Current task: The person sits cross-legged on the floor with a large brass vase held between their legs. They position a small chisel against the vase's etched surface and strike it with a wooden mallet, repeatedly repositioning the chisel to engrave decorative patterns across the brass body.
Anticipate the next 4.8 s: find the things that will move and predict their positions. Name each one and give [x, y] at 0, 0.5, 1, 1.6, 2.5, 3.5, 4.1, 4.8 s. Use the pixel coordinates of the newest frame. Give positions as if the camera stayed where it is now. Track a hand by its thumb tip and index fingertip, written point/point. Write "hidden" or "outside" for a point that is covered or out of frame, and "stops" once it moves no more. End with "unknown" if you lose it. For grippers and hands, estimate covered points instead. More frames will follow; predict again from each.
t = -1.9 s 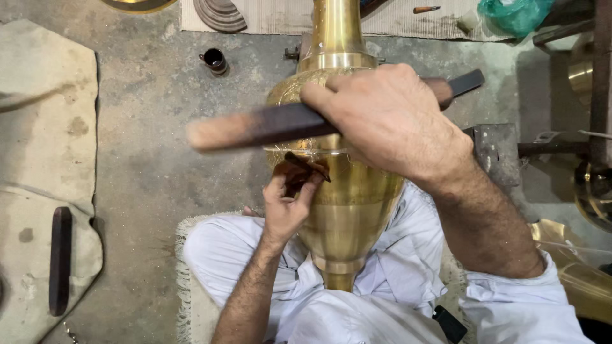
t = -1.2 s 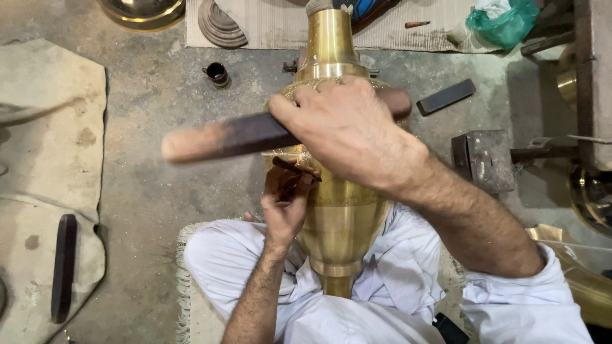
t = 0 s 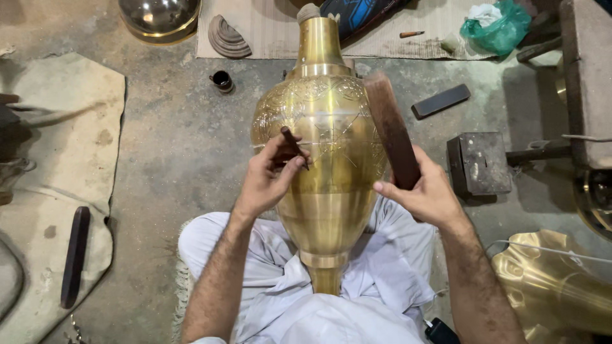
dark wooden mallet stick: [395, 139] [382, 155] [392, 113] [347, 138] [304, 119] [263, 109] [273, 128] [271, 135]
small metal chisel: [295, 146] [317, 146] [319, 148] [312, 156] [296, 155] [290, 161] stops
left hand: [299, 161]/[298, 138] [309, 162]/[320, 138] [310, 165]/[322, 142] [308, 164]/[318, 146] [301, 170]/[298, 152] [300, 173]/[292, 157] [299, 173]/[291, 158] [300, 172]/[289, 163]
right hand: [378, 186]/[392, 158] [388, 182]/[398, 155] [368, 146]/[387, 121] [374, 152]/[366, 121] [326, 119]/[319, 106] [290, 112]/[280, 91] [289, 122]/[294, 115] [281, 128]/[289, 116]

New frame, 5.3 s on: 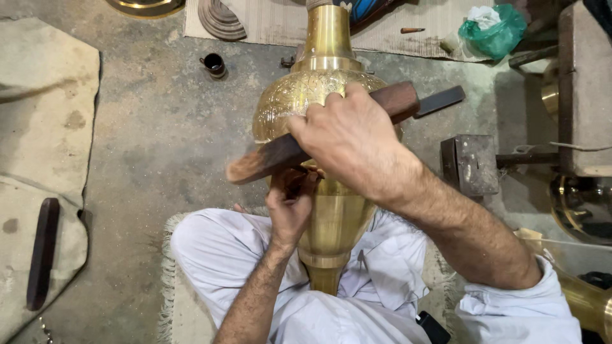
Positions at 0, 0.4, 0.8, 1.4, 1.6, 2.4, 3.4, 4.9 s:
dark wooden mallet stick: [301, 143] [287, 139] [300, 116] [312, 123] [291, 129] [307, 143] [312, 151] [396, 152]
small metal chisel: [306, 168] [300, 170] [293, 171] [300, 174] [299, 175] [309, 176] [306, 182] [349, 165]
left hand: [314, 175]/[301, 164] [315, 177]/[304, 171] [305, 178]/[291, 161] [312, 182]/[301, 167] [312, 183]/[300, 169] [316, 184]/[308, 174] [317, 183]/[305, 175] [350, 172]/[354, 156]
right hand: [307, 144]/[316, 124] [307, 135]/[302, 115] [329, 107]/[328, 96] [329, 113]/[323, 98] [315, 121]/[314, 108] [317, 133]/[313, 119] [321, 149]/[328, 129] [430, 173]/[431, 143]

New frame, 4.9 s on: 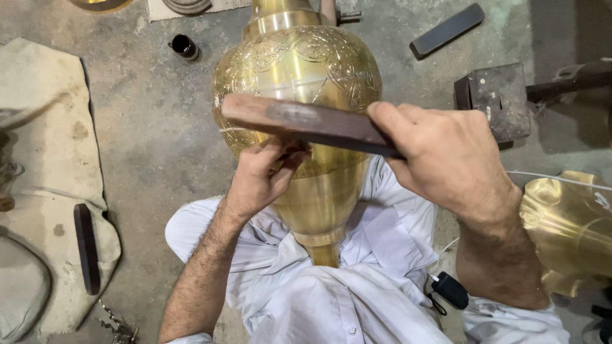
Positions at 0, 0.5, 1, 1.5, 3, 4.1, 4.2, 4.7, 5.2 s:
dark wooden mallet stick: [339, 129] [342, 120] [347, 132] [372, 144] [432, 205] [372, 188] [402, 205] [418, 222] [361, 192]
small metal chisel: [298, 148] [306, 144] [312, 149] [329, 153] [341, 176] [335, 177] [335, 181] [332, 184] [325, 182]
left hand: [302, 155]/[302, 137] [300, 158]/[301, 131] [307, 162]/[315, 138] [315, 167]/[336, 144] [317, 174]/[348, 171] [312, 172]/[343, 179] [312, 174]/[344, 179] [313, 176]/[341, 182] [306, 173]/[334, 178]
right hand: [386, 146]/[376, 112] [387, 137]/[384, 109] [393, 150]/[389, 119] [395, 173]/[407, 150] [386, 202]/[396, 206] [366, 204]/[387, 193] [376, 198]/[394, 195] [372, 198]/[388, 193] [362, 205]/[384, 189]

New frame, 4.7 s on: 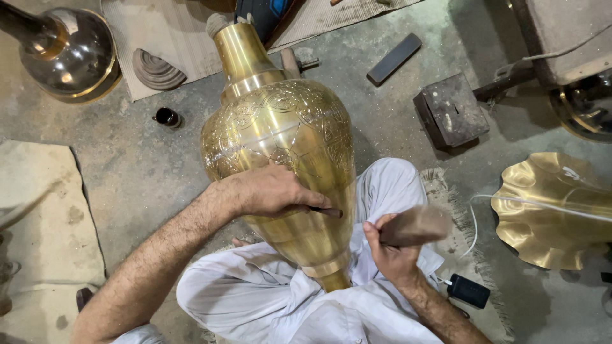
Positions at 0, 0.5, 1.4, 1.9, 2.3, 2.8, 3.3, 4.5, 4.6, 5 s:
dark wooden mallet stick: [411, 228] [355, 212] [355, 136] [336, 162] [358, 165] [360, 181] [370, 194] [389, 203] [384, 183] [381, 183]
small metal chisel: [327, 211] [320, 211] [292, 178] [304, 183] [314, 182] [319, 192] [327, 198] [307, 184] [267, 148] [208, 209]
left hand: [308, 208]/[334, 208] [302, 207]/[327, 205] [297, 195]/[292, 172] [302, 197]/[307, 179] [305, 200]/[313, 180] [313, 203]/[329, 183] [310, 206]/[333, 192] [291, 189]/[316, 175] [264, 168]/[273, 146] [207, 202]/[201, 187]
right hand: [366, 216]/[378, 208] [358, 225]/[374, 205] [362, 176]/[374, 138] [370, 179]/[367, 147] [375, 191]/[384, 161] [376, 205]/[388, 180] [359, 226]/[377, 206] [357, 219]/[376, 210] [357, 215]/[372, 202] [390, 211]/[361, 197]

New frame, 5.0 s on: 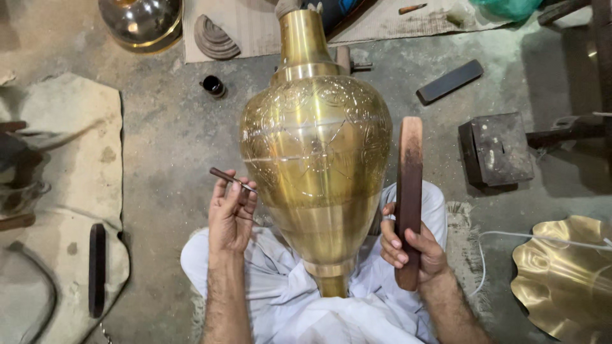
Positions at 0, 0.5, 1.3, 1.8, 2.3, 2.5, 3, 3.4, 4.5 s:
dark wooden mallet stick: [409, 201] [431, 202] [411, 123] [400, 127] [393, 123] [368, 115] [343, 149] [352, 128] [357, 151]
small metal chisel: [233, 181] [267, 190] [305, 153] [320, 162] [332, 166] [334, 168] [334, 178] [339, 168] [337, 178]
left hand: [235, 173]/[233, 158] [271, 191]/[266, 171] [319, 161]/[310, 146] [331, 170]/[321, 153] [341, 172]/[333, 161] [346, 175]/[336, 161] [345, 175]/[334, 163] [349, 175]/[339, 160] [347, 175]/[342, 160]
right hand: [412, 231]/[385, 209] [448, 241]/[406, 218] [401, 199]/[434, 143] [406, 189]/[427, 138] [425, 176]/[453, 121] [421, 168]/[447, 106] [406, 153]/[384, 116] [415, 150]/[435, 99] [403, 145]/[397, 127]

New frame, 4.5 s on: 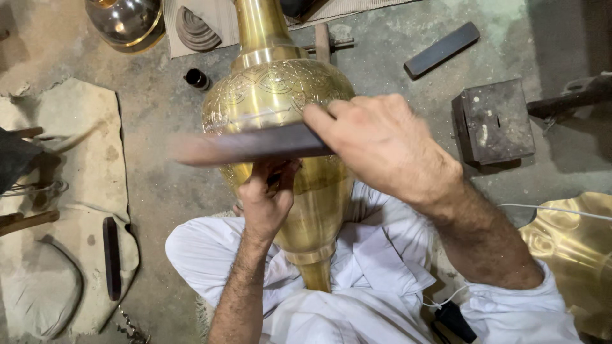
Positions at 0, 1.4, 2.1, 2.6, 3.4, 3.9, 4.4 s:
dark wooden mallet stick: [287, 141] [316, 113] [341, 128] [356, 140] [401, 143] [417, 146] [429, 150]
small metal chisel: [280, 169] [311, 146] [319, 150] [326, 156] [334, 157] [332, 160] [333, 163]
left hand: [293, 166]/[283, 150] [307, 163]/[311, 135] [313, 164]/[324, 137] [314, 170]/[331, 144] [304, 172]/[334, 150] [306, 174]/[336, 152] [311, 175]/[333, 155]
right hand: [337, 132]/[326, 113] [369, 136]/[357, 108] [374, 143]/[373, 129] [374, 161]/[381, 140] [382, 166]/[398, 139] [388, 165]/[400, 151] [384, 169]/[395, 159]

